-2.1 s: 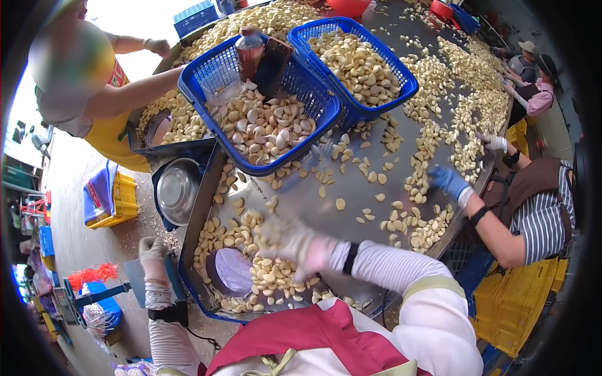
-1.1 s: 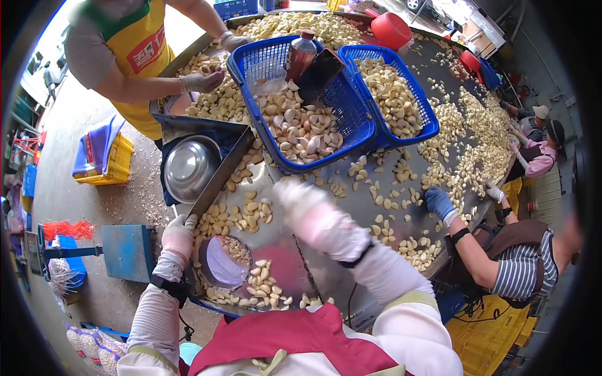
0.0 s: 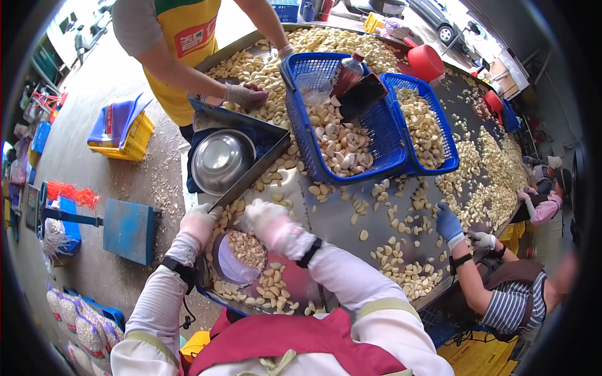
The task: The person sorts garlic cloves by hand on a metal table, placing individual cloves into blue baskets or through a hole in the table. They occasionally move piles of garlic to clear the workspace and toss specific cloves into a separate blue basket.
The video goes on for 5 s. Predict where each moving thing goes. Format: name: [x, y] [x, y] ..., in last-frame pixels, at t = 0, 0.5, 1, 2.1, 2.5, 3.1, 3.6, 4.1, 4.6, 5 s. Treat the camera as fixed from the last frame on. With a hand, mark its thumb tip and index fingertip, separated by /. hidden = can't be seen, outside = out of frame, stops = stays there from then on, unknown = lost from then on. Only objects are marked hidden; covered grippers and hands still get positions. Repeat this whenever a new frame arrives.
pile of garlic cloves: [235, 214] [263, 218] [263, 218] hidden hidden hidden hidden hidden hidden hidden
garlic clove: hidden hidden hidden hidden hidden [223, 270] [228, 291] [251, 276] [273, 271] hidden
left hand: [219, 207]/[214, 209] [220, 210]/[215, 212] [223, 210]/[218, 210] [221, 208]/[215, 210] [220, 208]/[213, 212] [211, 252]/[211, 240] [222, 277]/[231, 281] [244, 257]/[252, 263] [250, 284]/[244, 283] [279, 313]/[267, 300]
right hand: [253, 217]/[255, 215] [264, 204]/[266, 193] [312, 168]/[320, 159] [314, 311]/[311, 276] [245, 298]/[240, 275] [223, 277]/[225, 271] [225, 282]/[232, 288] [254, 271]/[254, 281] [278, 286]/[271, 273] [435, 259]/[450, 251]

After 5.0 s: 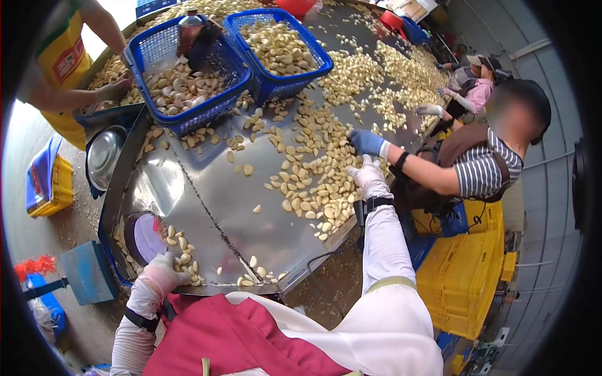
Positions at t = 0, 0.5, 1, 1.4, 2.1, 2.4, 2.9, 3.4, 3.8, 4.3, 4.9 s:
pile of garlic cloves: [320, 183] [251, 214] [255, 185] [245, 194] [261, 179] [258, 185] [277, 170] stops
garlic clove: hidden hidden hidden hidden hidden hidden [255, 187] [327, 235] hidden hidden hidden
garlic clove: hidden hidden hidden hidden hidden hidden hidden hidden [261, 210] [268, 226] hidden
left hand: [191, 278]/[180, 270] [210, 238]/[202, 226] [210, 211]/[208, 181] [221, 216]/[216, 185] [182, 201]/[172, 173] [181, 198]/[171, 173] [245, 205]/[256, 190] [246, 200]/[251, 185] [241, 219]/[254, 200] [265, 233]/[269, 227] [203, 212]/[205, 183]
right hand: [350, 170]/[366, 157] [332, 145]/[351, 135] [300, 173]/[304, 161] [246, 179]/[244, 173] [232, 180]/[232, 175] [278, 167]/[278, 158] [255, 202]/[253, 207] [328, 243]/[329, 239] [262, 226]/[262, 217] [270, 233]/[272, 243] [278, 241]/[271, 235]

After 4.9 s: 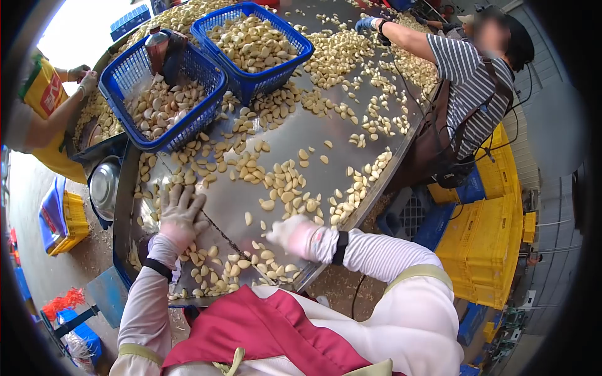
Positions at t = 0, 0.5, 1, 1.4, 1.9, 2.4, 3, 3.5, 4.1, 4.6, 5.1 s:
garlic clove: hidden hidden hidden hidden hidden [241, 197] [273, 272] hidden hidden hidden hidden
left hand: [207, 225]/[204, 197] [200, 218]/[192, 192] [199, 216]/[191, 192] [199, 216]/[190, 192] [197, 215]/[190, 192] [232, 220]/[241, 200] [268, 268]/[274, 262] [223, 249]/[229, 225] [200, 222]/[195, 198] [160, 202]/[155, 187] [184, 181]/[180, 176]
right hand: [286, 241]/[279, 236] [267, 184]/[265, 177] [255, 170]/[247, 176] [229, 165]/[227, 163] [238, 146]/[239, 138] [241, 209]/[238, 204] [284, 283]/[291, 282] [308, 213]/[316, 186] [301, 211]/[295, 205] [209, 102]/[205, 100] [201, 170]/[203, 173]

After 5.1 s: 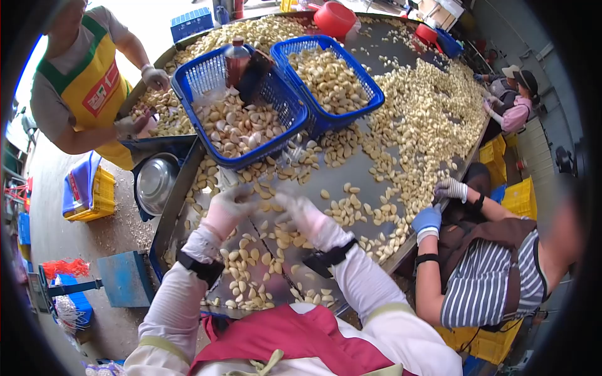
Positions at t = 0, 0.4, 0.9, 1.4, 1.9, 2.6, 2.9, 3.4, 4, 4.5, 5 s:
garlic clove: hidden [245, 198] [256, 241] hidden hidden hidden hidden hidden hidden hidden hidden
left hand: [250, 201]/[246, 195] [244, 206]/[245, 196] [255, 243]/[258, 242] [245, 244]/[243, 239] [285, 250]/[288, 225] [245, 230]/[239, 206] stops
right hand: [276, 197]/[272, 199] [280, 194]/[273, 194] [262, 256]/[267, 255] [230, 259]/[231, 252] [336, 217]/[338, 203] [349, 244]/[348, 240] [354, 258]/[348, 247] [343, 250]/[337, 237] [349, 142]/[352, 139] [339, 173]/[338, 165] [331, 158]/[332, 151]

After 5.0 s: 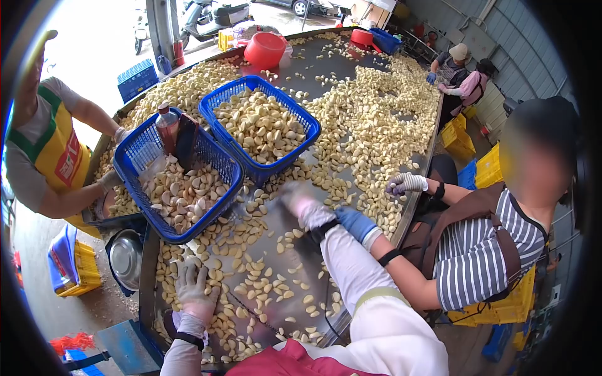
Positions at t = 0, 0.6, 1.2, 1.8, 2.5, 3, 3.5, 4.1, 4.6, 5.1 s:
pile of garlic cloves: [277, 193] [253, 222] [250, 226] [228, 305] [168, 276] [158, 274] [158, 274] hidden hidden hidden
left hand: [217, 290]/[204, 270] [216, 290]/[204, 269] [215, 289]/[203, 268] [191, 320]/[196, 320] [171, 298]/[170, 295] [202, 310]/[201, 304] [195, 305]/[194, 297] [172, 285]/[169, 280] [208, 295]/[190, 271] [203, 293]/[187, 272]
right hand: [282, 202]/[281, 195] [263, 207]/[270, 205] [270, 188]/[288, 171] [289, 303]/[255, 266] [199, 289]/[188, 266] [212, 312]/[207, 305] [218, 313]/[223, 318] [192, 277]/[193, 279] [298, 196]/[303, 176] [278, 283]/[275, 274]

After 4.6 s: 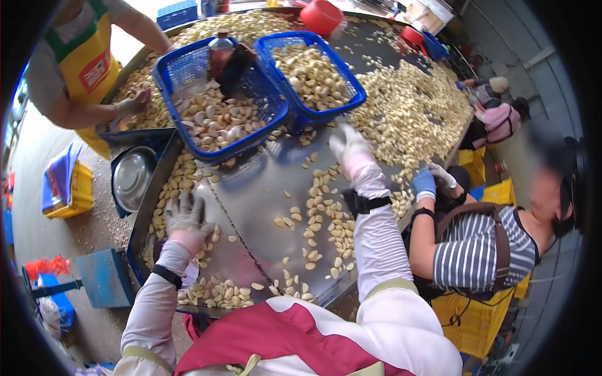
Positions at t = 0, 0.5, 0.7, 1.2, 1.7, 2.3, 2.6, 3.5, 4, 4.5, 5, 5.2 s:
garlic clove: hidden hidden hidden hidden [260, 256] [271, 249] [334, 282] hidden hidden hidden hidden hidden
pile of garlic cloves: hidden hidden hidden [321, 195] [321, 195] [321, 195] [321, 195] [321, 195] [321, 195] [345, 162] [338, 166] [302, 186]
left hand: [214, 228]/[201, 200] [208, 226]/[197, 200] [208, 225]/[196, 199] [209, 227]/[196, 200] [258, 254]/[260, 243] [276, 259]/[278, 256] [204, 238]/[201, 235] [231, 236]/[230, 228] [285, 306]/[296, 299] [226, 216]/[219, 196] [223, 217]/[216, 194] [223, 215]/[219, 190]
right hand: [336, 148]/[344, 132] [290, 230]/[288, 221] [286, 224]/[284, 212] [268, 273]/[262, 268] [264, 244]/[257, 245] [286, 267]/[286, 268] [339, 288]/[335, 285] [279, 267]/[277, 264] [272, 254]/[267, 250] [298, 182]/[305, 167] [340, 142]/[353, 134] [298, 170]/[312, 152]

